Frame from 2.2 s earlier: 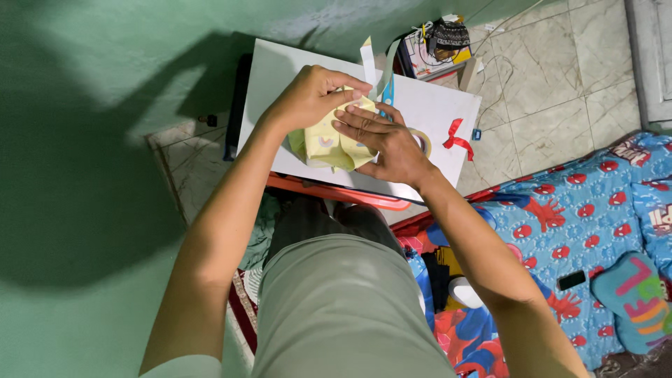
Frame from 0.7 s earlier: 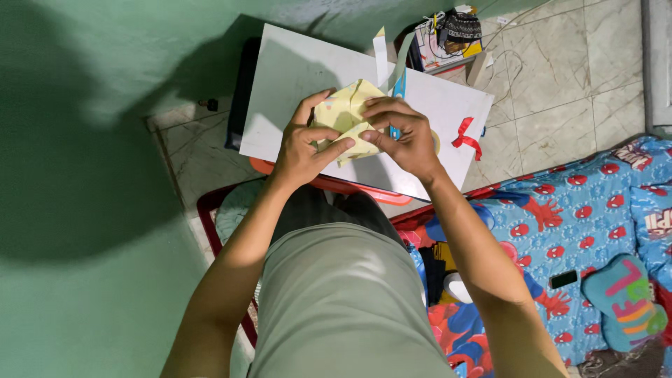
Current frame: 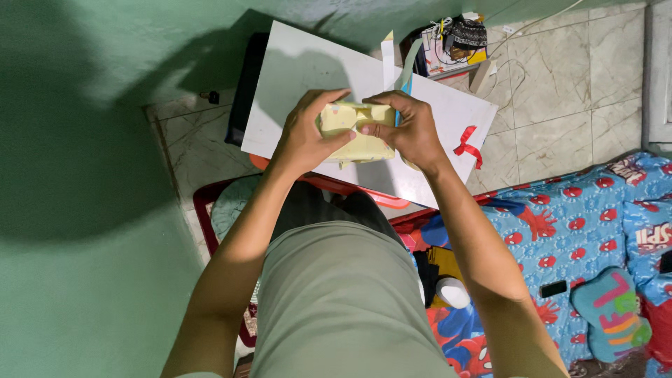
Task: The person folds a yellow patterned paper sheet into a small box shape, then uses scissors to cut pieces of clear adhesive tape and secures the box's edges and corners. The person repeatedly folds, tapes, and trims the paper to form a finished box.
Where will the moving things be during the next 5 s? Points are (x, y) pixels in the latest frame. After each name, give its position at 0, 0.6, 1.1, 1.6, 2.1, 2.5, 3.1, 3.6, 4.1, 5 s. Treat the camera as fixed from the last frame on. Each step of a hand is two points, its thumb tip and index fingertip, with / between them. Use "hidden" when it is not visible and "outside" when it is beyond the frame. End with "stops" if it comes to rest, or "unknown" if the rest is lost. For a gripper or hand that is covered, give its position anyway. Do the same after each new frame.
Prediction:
yellow patterned paper box: (356, 131) (350, 122) (353, 118) (370, 102) stops
roll of clear tape: (436, 140) (436, 140) (436, 140) (436, 140) (436, 140) (415, 135) (522, 128) (549, 158) (562, 165) (536, 148)
left hand: (352, 133)/(343, 85) (362, 165)/(368, 139) (361, 162)/(357, 120) (347, 165)/(341, 138) (374, 180)/(386, 162) (391, 158)/(398, 152) (418, 188)/(412, 151) (421, 181)/(420, 153) (425, 170)/(424, 149) (436, 189)/(441, 175)
right hand: (361, 129)/(366, 105) (355, 122)/(364, 105) (445, 117)/(438, 114) (392, 176)/(407, 153) (418, 168)/(428, 143) (418, 182)/(418, 175) (437, 198)/(429, 178) (452, 232)/(434, 211) (443, 221)/(445, 203) (422, 202)/(431, 184)

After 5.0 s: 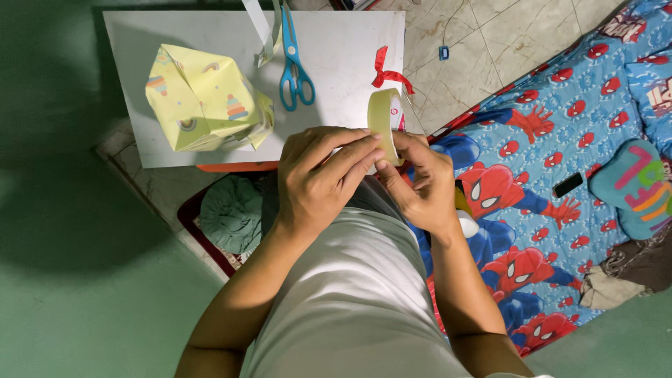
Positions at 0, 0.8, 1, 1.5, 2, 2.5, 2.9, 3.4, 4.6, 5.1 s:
roll of clear tape: (385, 127) (432, 142) (432, 146) (438, 147) (435, 146) (437, 143) (425, 145) (422, 219) (433, 217) (424, 216)
left hand: (376, 153)/(374, 137) (401, 191)/(402, 160) (389, 187)/(400, 171) (391, 183)/(398, 168) (388, 183)/(390, 177) (387, 174)/(394, 157) (395, 178)/(409, 166) (397, 213)/(404, 197) (404, 223)/(412, 217) (404, 224)/(388, 206)
right hand: (378, 164)/(382, 140) (397, 198)/(405, 162) (389, 194)/(397, 163) (388, 189)/(399, 163) (390, 185)/(402, 162) (382, 180)/(397, 159) (390, 185)/(396, 156) (446, 205)/(405, 199) (438, 211)/(407, 207) (426, 206)/(400, 206)

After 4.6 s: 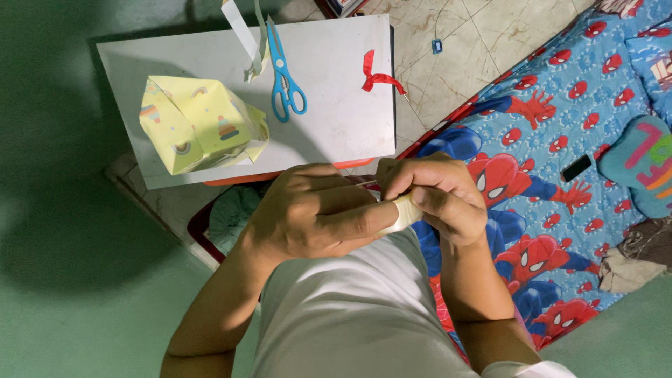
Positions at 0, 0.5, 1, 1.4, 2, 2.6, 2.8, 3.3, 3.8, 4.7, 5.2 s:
roll of clear tape: (388, 210) (382, 210) (383, 208) (379, 206) (376, 201) (369, 196) (365, 199) (367, 201) (366, 199) (367, 201) (366, 194)
left hand: (386, 217)/(390, 211) (389, 218)/(368, 202) (387, 212)/(382, 200) (387, 215)/(378, 194) (388, 210)/(374, 189) (381, 206)/(363, 186) (383, 216)/(356, 183) (367, 229)/(351, 196) (343, 204)/(346, 191) (349, 196)/(346, 197) (349, 201)/(349, 187)
right hand: (422, 202)/(393, 201) (409, 198)/(385, 200) (410, 195)/(387, 198) (407, 192)/(385, 197) (407, 186)/(384, 192) (398, 178)/(378, 186) (398, 180)/(382, 187) (399, 186)/(384, 188) (397, 184)/(388, 183) (392, 181)/(386, 189) (394, 171)/(379, 178)

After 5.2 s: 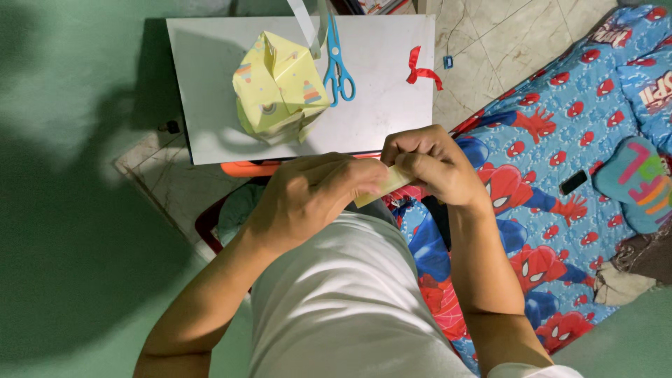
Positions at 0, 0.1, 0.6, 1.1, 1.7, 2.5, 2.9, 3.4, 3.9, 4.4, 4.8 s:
roll of clear tape: (384, 183) (381, 181) (366, 165) (341, 138) (318, 124) (307, 110) (308, 99) (327, 97) (325, 97) (314, 64) (311, 82)
blue scissors: (336, 60) (336, 60) (336, 60) (336, 60) (290, 48) (326, 53) (337, 62) (339, 66) (332, 60) (385, 70) (372, 74)
left hand: (369, 185)/(375, 167) (370, 182)/(375, 165) (340, 139)/(338, 131) (316, 110)/(307, 98) (320, 129)/(311, 106) (316, 121)/(301, 85) (321, 104)/(293, 47) (327, 74)/(309, 41) (320, 67)/(304, 36) (315, 66)/(312, 42) (311, 62)/(309, 38)
right hand: (410, 166)/(393, 173) (401, 158)/(400, 171) (401, 156)/(379, 131) (344, 115)/(335, 111) (313, 80)/(318, 75) (338, 89)/(354, 83) (356, 94)/(362, 84) (341, 117)/(348, 103) (345, 99)/(346, 93) (402, 108)/(414, 82) (397, 104)/(407, 69)

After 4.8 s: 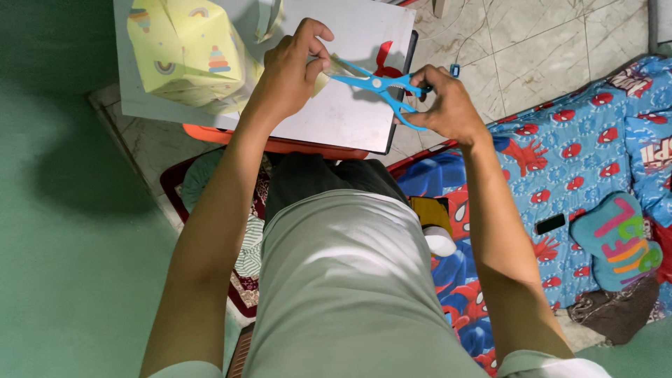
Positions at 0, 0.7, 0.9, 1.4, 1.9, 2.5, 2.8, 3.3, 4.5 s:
yellow patterned paper box: (189, 53) (189, 53) (189, 53) (189, 53) (189, 53) (189, 53) (189, 53) (189, 53) outside
roll of clear tape: (318, 82) (312, 87) (311, 78) (321, 50) (316, 66) (337, 66) stops
blue scissors: (382, 87) (365, 85) (363, 79) (358, 78) (353, 78) (359, 54) stops
small piece of clear tape: hidden hidden hidden hidden hidden (358, 92) (324, 89) (277, 58) (264, 62)
left hand: (322, 61)/(324, 37) (318, 54)/(317, 31) (311, 48)/(296, 14) (333, 66)/(302, 20) (341, 85)/(336, 23) (336, 116)/(318, 68) (308, 123)/(298, 79) (254, 103)/(237, 62) (254, 57)/(247, 66)
right hand: (398, 121)/(414, 88) (391, 106)/(397, 91) (381, 103)/(388, 93) (361, 108)/(373, 107) (355, 104)/(367, 100) (391, 86)/(370, 87) (338, 94)/(339, 86) (307, 63)/(306, 54) (279, 62)/(288, 34)

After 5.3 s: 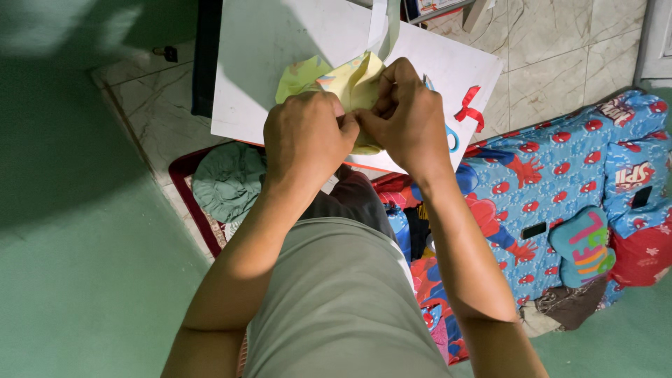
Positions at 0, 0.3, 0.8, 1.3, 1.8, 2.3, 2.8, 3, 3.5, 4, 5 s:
yellow patterned paper box: (344, 97) (349, 100) (367, 101) (369, 109) (371, 105) (370, 102) (368, 101) (370, 105) (373, 108) (375, 107) (357, 98)
left hand: (352, 115)/(337, 116) (347, 112)/(321, 111) (385, 91)/(368, 46) (383, 78)/(381, 68) (399, 98)/(394, 60) (401, 66)/(400, 56) (385, 74)/(381, 55) (385, 68)/(385, 56) (383, 66)/(391, 55) (397, 70)/(399, 57) (374, 103)/(380, 91)
right hand: (360, 113)/(387, 93) (363, 111)/(389, 98) (378, 157)/(384, 132) (373, 123)/(390, 115) (369, 103)/(412, 73) (370, 104)/(403, 70) (369, 100)/(402, 66) (389, 74)/(401, 58) (398, 63)/(406, 58) (378, 126)/(388, 121) (382, 90)/(394, 71)

